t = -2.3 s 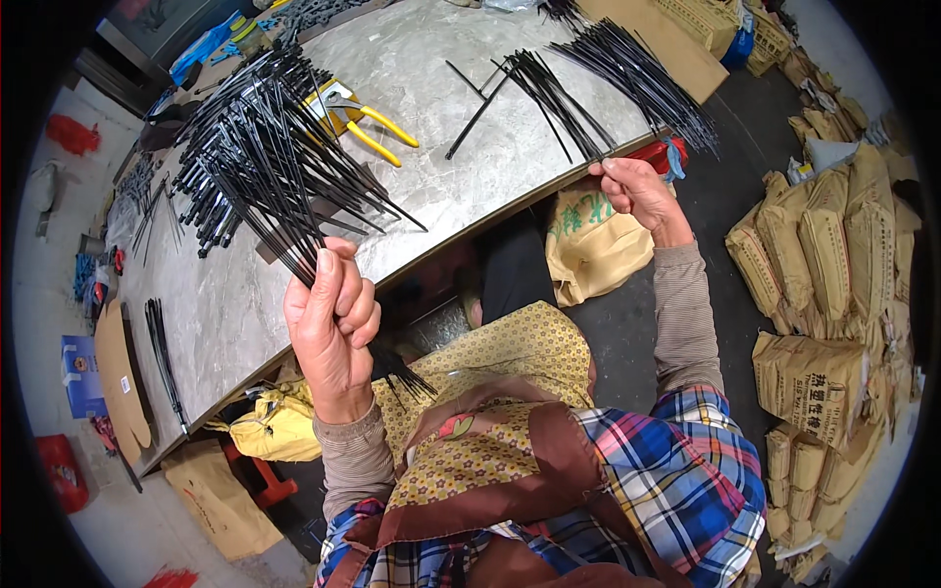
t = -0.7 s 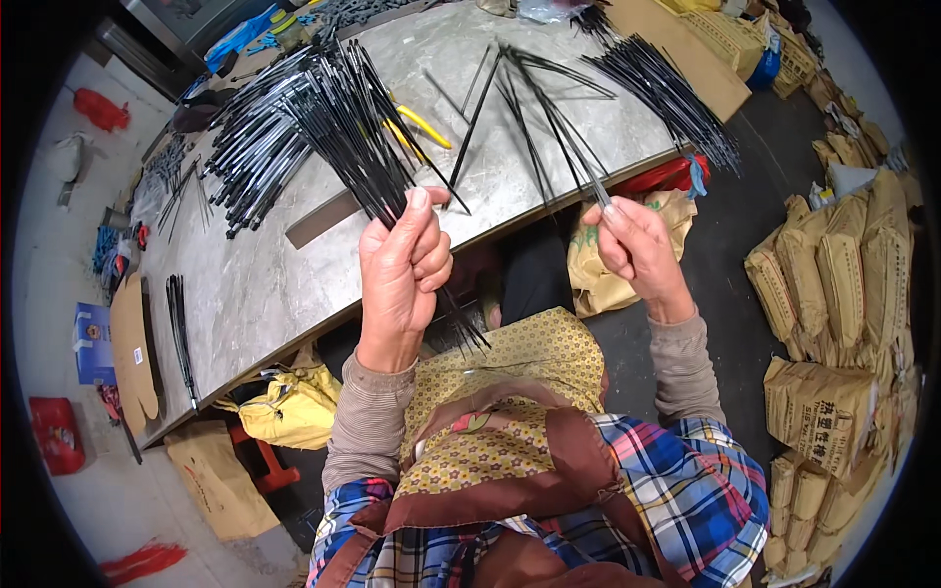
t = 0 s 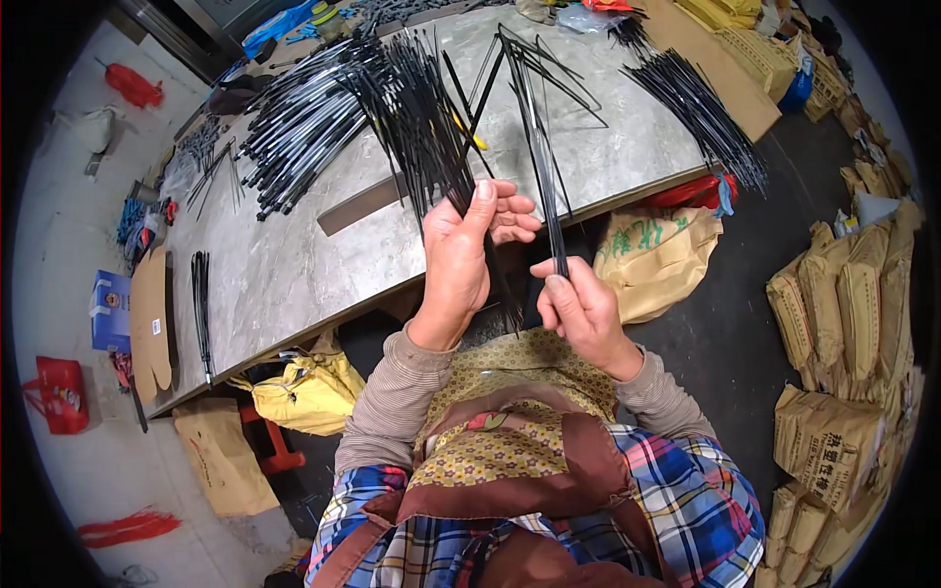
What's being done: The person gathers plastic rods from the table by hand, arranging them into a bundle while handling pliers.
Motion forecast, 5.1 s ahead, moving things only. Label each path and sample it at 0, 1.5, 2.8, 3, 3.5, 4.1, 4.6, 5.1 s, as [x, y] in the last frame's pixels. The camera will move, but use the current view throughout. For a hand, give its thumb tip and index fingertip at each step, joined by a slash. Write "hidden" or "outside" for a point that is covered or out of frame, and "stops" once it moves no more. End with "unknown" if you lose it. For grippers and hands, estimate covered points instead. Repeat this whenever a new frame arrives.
large bundle of black plastic rods: [426, 140] [444, 193] [409, 169] [416, 167] [436, 160] [421, 170] [416, 173] [410, 178]
pile of black plastic rods: [698, 110] [698, 110] [698, 110] [699, 105] [682, 112] [662, 131] stops
left hand: [486, 183]/[511, 189] [469, 252]/[496, 280] [415, 229]/[442, 256] [421, 232]/[448, 260] [443, 233]/[464, 258] [426, 248]/[446, 259] [428, 250]/[446, 262] unknown
right hand: [551, 279]/[539, 273] [470, 97]/[421, 162] [711, 172]/[720, 167] [685, 120]/[709, 108] [661, 112]/[685, 111] [737, 143]/[740, 147] [760, 155]/[758, 157] [726, 144]/[729, 148]

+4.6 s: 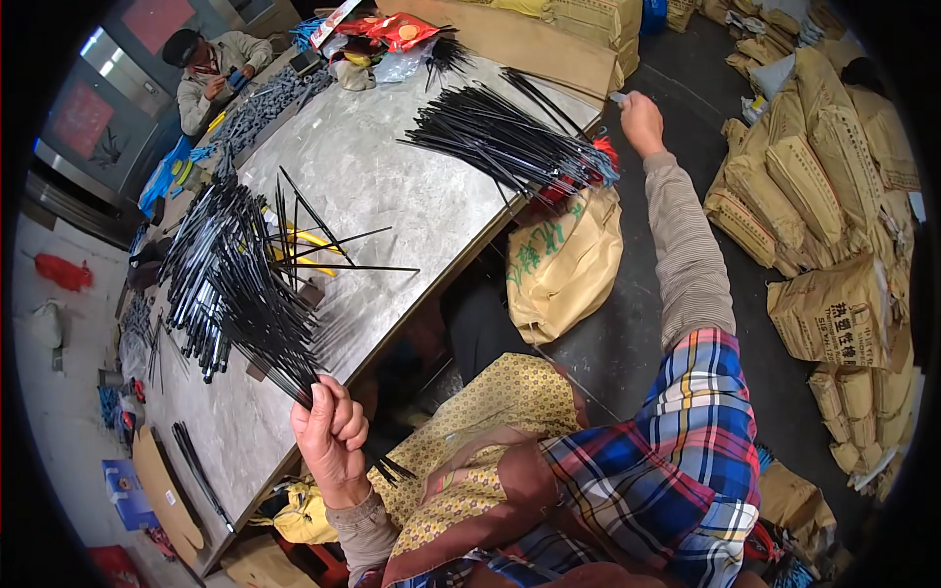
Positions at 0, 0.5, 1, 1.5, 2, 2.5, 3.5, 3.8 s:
large bundle of black plastic rods: [276, 326] [274, 332] [272, 338] [274, 319] [228, 375] [232, 409] [192, 165] [350, 133]
yellow-handled pliers: [306, 247] [306, 247] [306, 247] [306, 247] [306, 247] [306, 247] [645, 165] [667, 165]
right hand: [622, 102]/[622, 106] [579, 114]/[586, 116] [614, 126]/[613, 122] [578, 106]/[578, 108] [618, 94]/[624, 83] [371, 193]/[374, 180] [644, 146]/[633, 132] [682, 151]/[668, 140]

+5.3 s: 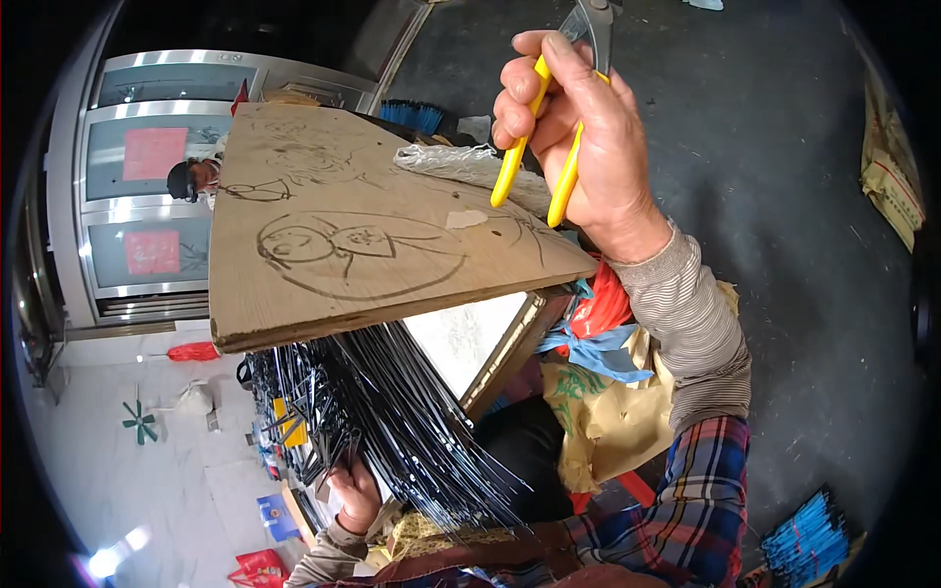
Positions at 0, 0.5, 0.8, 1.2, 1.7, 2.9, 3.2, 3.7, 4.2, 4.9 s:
large bundle of black plastic rods: [326, 426] [327, 428] [328, 428] [326, 427] [329, 427] [332, 422] [336, 423] [343, 444] stops
yellow-handled pliers: [568, 91] [563, 96] [568, 109] [567, 110] [531, 91] [524, 73] [444, 46] [413, 59] [406, 76] [412, 64]
left hand: [352, 455]/[352, 465] [341, 461]/[343, 477] [346, 462]/[348, 457] [348, 466]/[342, 451] [352, 464]/[346, 451] [357, 457]/[346, 437] [363, 457]/[353, 437] [363, 464]/[350, 445] stops
right hand: [568, 44]/[520, 51] [566, 52]/[517, 64] [587, 56]/[533, 70] [570, 64]/[519, 81] [525, 53]/[496, 65] [522, 33]/[492, 50] [435, 19]/[425, 34] [400, 44]/[393, 54] [396, 60]/[390, 69] [401, 49]/[395, 58]

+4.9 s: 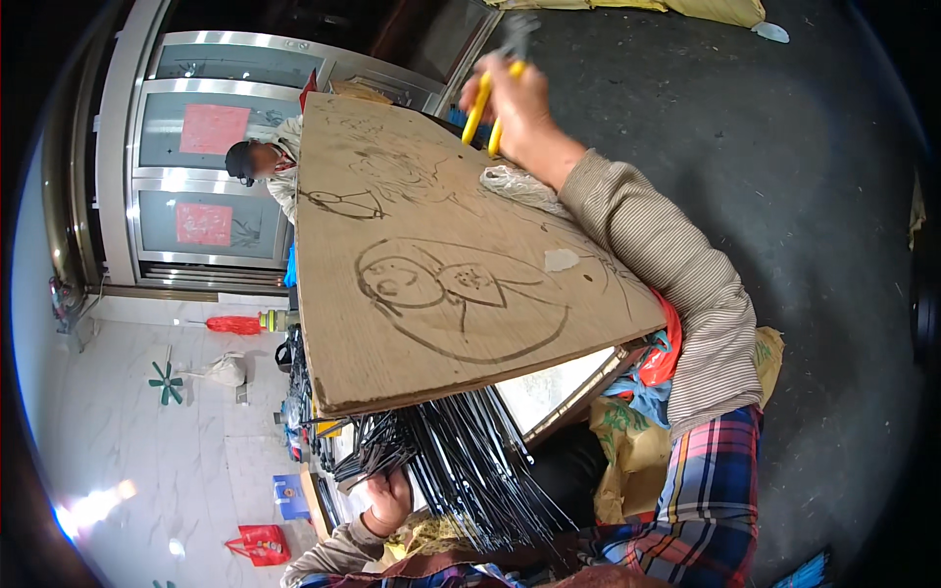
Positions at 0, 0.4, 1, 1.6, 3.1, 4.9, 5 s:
large bundle of black plastic rods: [376, 445] [377, 441] [377, 441] [374, 434] [339, 388] [221, 449] [220, 439]
yellow-handled pliers: [500, 78] [528, 64] [478, 88] [492, 77] outside outside outside
left hand: [392, 466]/[388, 450] [388, 463]/[378, 452] [394, 468]/[382, 450] [396, 463]/[388, 445] [363, 426]/[372, 421] [238, 460]/[251, 460] [233, 449]/[246, 448]
right hand: [487, 59]/[480, 69] [510, 50]/[502, 58] [464, 81]/[456, 94] [473, 62]/[464, 75] outside outside outside/[189, 574]

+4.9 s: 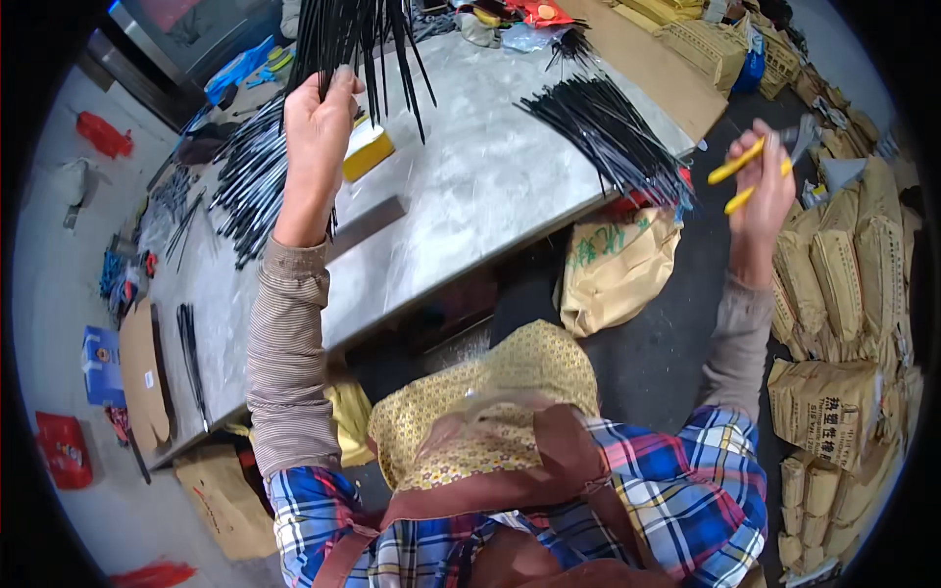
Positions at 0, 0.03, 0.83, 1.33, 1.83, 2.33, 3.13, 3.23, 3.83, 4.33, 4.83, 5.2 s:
large bundle of black plastic rods: [341, 41] [349, 33] [426, 43] [442, 86] [429, 83] [428, 75] [427, 79] [428, 78] [432, 74] [428, 81] stops
yellow-handled pliers: [765, 162] [758, 138] outside [626, 28] [605, 57] [608, 66] [586, 43] [584, 43] [581, 44] [592, 44] [593, 44] [583, 43]
left hand: [354, 71]/[363, 90] [357, 56]/[366, 74] [428, 74]/[420, 75] [456, 108]/[445, 111] [448, 105]/[431, 106] [449, 96]/[431, 103] [447, 100]/[431, 101] [448, 100]/[433, 102] [455, 95]/[437, 96] [452, 105]/[434, 101] stops
right hand: [769, 143]/[748, 130] [767, 111]/[746, 99] outside [618, 18]/[613, 25] [601, 43]/[596, 51] [606, 54]/[599, 61] [587, 30]/[579, 36] [583, 31]/[575, 37] [578, 31]/[572, 37] [589, 33]/[585, 37] [589, 33]/[583, 39] [580, 32]/[575, 37]

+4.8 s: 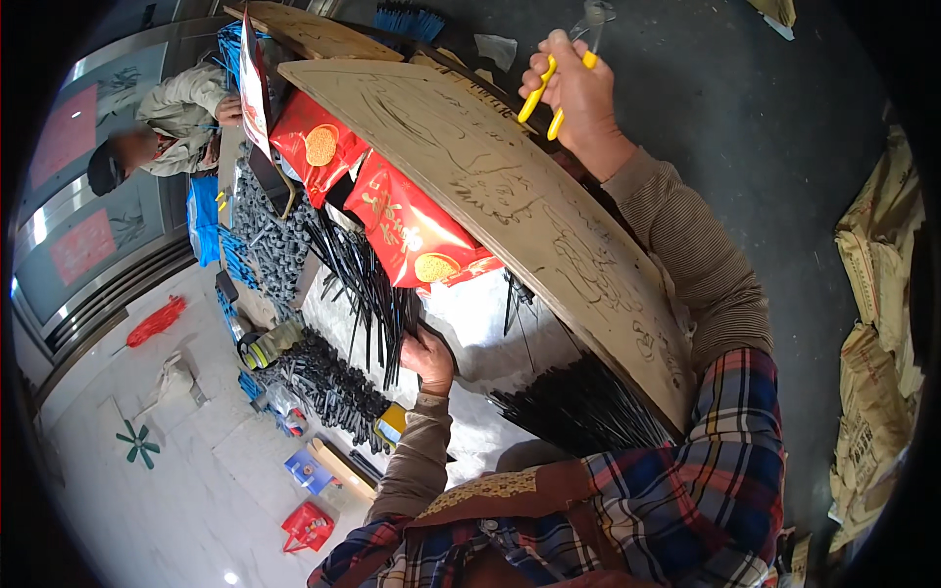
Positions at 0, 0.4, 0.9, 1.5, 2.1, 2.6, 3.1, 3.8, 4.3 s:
large bundle of black plastic rods: [375, 288] [375, 289] [384, 286] [387, 285] [416, 259] [397, 251] [289, 371] [373, 560] [417, 538]
yellow-handled pliers: [569, 71] [545, 73] [466, 14] [466, 13] outside [425, 148] outside [443, 496] [470, 397]
left hand: [417, 322]/[395, 315] [417, 321]/[399, 316] [423, 326]/[409, 317] [423, 328]/[411, 319] [447, 308]/[436, 302] [435, 288]/[431, 282] [330, 383]/[347, 376] [366, 565]/[373, 563] [432, 535]/[439, 531]
right hand: [549, 37]/[541, 54] [526, 41]/[523, 58] outside/[446, 7] outside/[450, 2] outside [276, 106]/[290, 99] unknown

